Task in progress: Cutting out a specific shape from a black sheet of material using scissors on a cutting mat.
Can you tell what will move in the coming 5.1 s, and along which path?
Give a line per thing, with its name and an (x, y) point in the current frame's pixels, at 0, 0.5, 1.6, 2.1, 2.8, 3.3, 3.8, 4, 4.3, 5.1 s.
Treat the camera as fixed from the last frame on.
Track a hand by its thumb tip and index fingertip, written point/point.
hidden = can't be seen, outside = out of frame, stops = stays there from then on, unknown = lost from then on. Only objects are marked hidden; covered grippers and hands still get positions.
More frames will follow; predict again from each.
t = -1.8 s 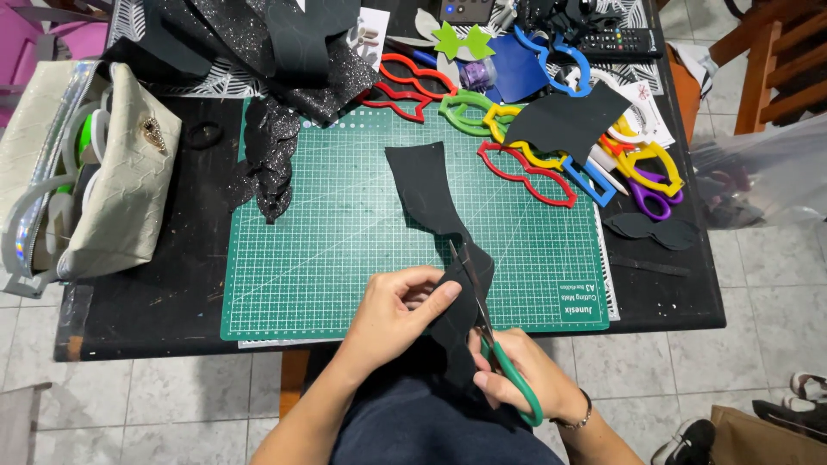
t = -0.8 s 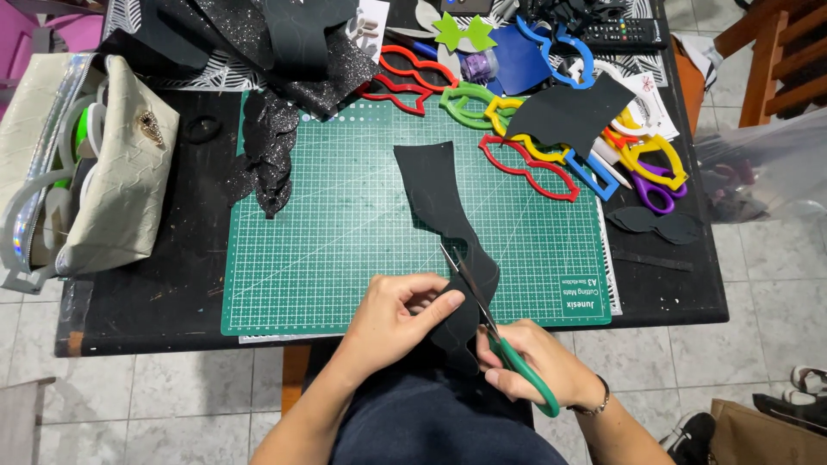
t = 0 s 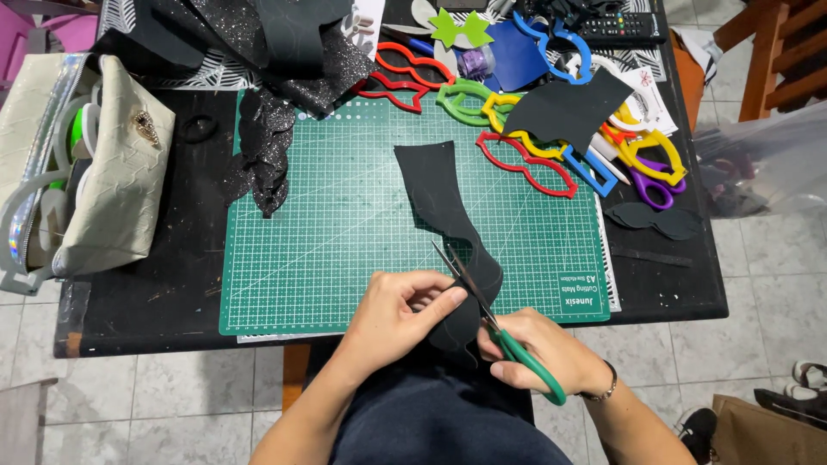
green-handled scissors: (492, 323) (497, 324) (487, 330) (495, 356) (488, 327) (469, 307) (469, 306) (469, 304) (477, 289) (504, 275)
long black sheet strip: (443, 213) (442, 214) (435, 210) (429, 200) (417, 186) (426, 190) (424, 191) (428, 191) (431, 187) (438, 173)
black bow-shaped cutout: (456, 319) (458, 320) (461, 327) (403, 288) (395, 285) (396, 285) (398, 285) (399, 285) (401, 284) (423, 332)
left hand: (462, 294)/(461, 302) (465, 292)/(461, 306) (463, 293)/(460, 314) (417, 261)/(416, 265) (421, 268)/(420, 269) (425, 274)/(422, 279) (430, 276)/(428, 278) (431, 277)/(429, 280) (430, 277)/(429, 278) (425, 306)/(442, 259)
right hand: (492, 373)/(503, 358) (496, 365)/(509, 359) (469, 365)/(480, 369) (513, 413)/(510, 398) (513, 371)/(500, 367) (482, 354)/(480, 342) (476, 356)/(481, 339) (472, 352)/(479, 337) (459, 336)/(485, 331) (479, 319)/(483, 317)

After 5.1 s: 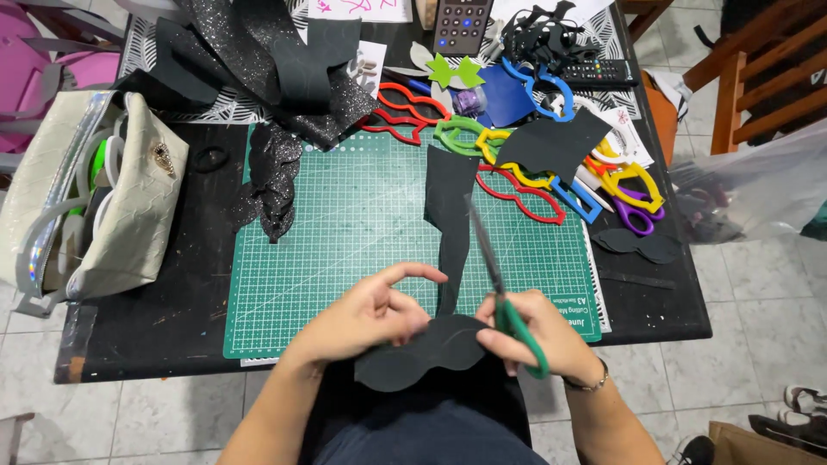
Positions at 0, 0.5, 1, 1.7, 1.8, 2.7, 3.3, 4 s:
green-handled scissors: (500, 294) (553, 269) (524, 268) (507, 305) (496, 323) (484, 324) stops
black bow-shaped cutout: (424, 350) (475, 239) (449, 254) (448, 240) (446, 233) (460, 235) (460, 235) (457, 247)
left hand: (426, 324)/(441, 279) (336, 261)/(432, 234) (457, 286)/(451, 275) (451, 265)/(448, 271) (449, 259)/(442, 270) (465, 272)/(454, 285) (467, 276)/(454, 294) (470, 285)/(446, 308)
right hand: (478, 336)/(481, 335) (523, 273)/(512, 267) (479, 288)/(479, 285) (489, 330)/(492, 340) (497, 370)/(477, 361) (479, 368)/(477, 354) (476, 367)/(478, 360) (485, 370)/(469, 357)

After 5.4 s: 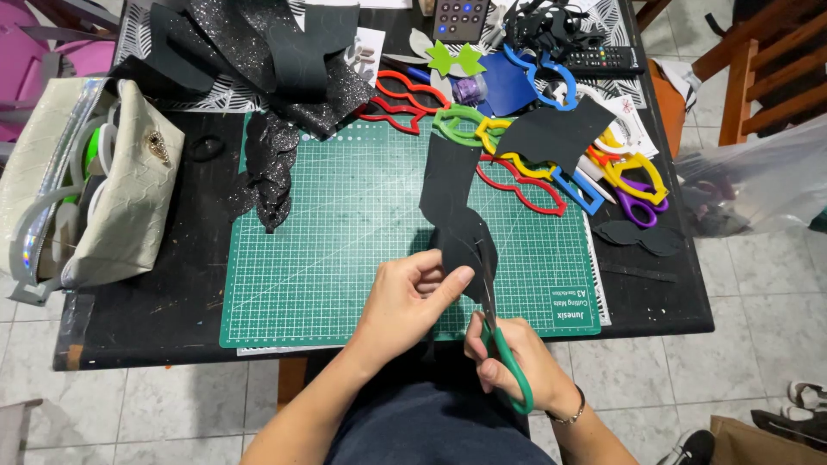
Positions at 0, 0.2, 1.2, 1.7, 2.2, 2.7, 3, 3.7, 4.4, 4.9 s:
green-handled scissors: (491, 323) (491, 321) (493, 322) (495, 322) (498, 320) (505, 324) (508, 324) (508, 319) (504, 323) (505, 333)
black bow-shaped cutout: (463, 243) (462, 246) (470, 257) (472, 256) (477, 257) (481, 258) (483, 260) (487, 268) (481, 257) (484, 272)
left hand: (469, 273)/(443, 296) (473, 280)/(453, 303) (474, 279)/(444, 304) (475, 280)/(435, 304) (474, 276)/(467, 292) (476, 281)/(470, 296) (475, 280)/(473, 290) (480, 287)/(473, 302) (470, 266)/(469, 268) (477, 279)/(474, 283)
right hand: (484, 366)/(483, 361) (489, 366)/(475, 354) (495, 367)/(481, 355) (489, 363)/(492, 359) (504, 365)/(491, 358) (508, 369)/(506, 360) (507, 369)/(513, 360) (511, 368)/(514, 358) (509, 377)/(507, 363) (493, 366)/(488, 364)

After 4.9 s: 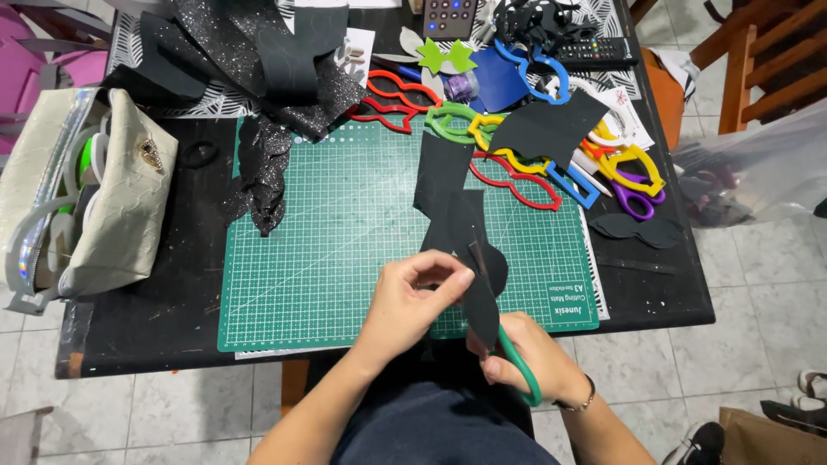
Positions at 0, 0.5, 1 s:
left hand: (470, 276)/(467, 281) (466, 285)/(458, 297) (466, 287)/(460, 297)

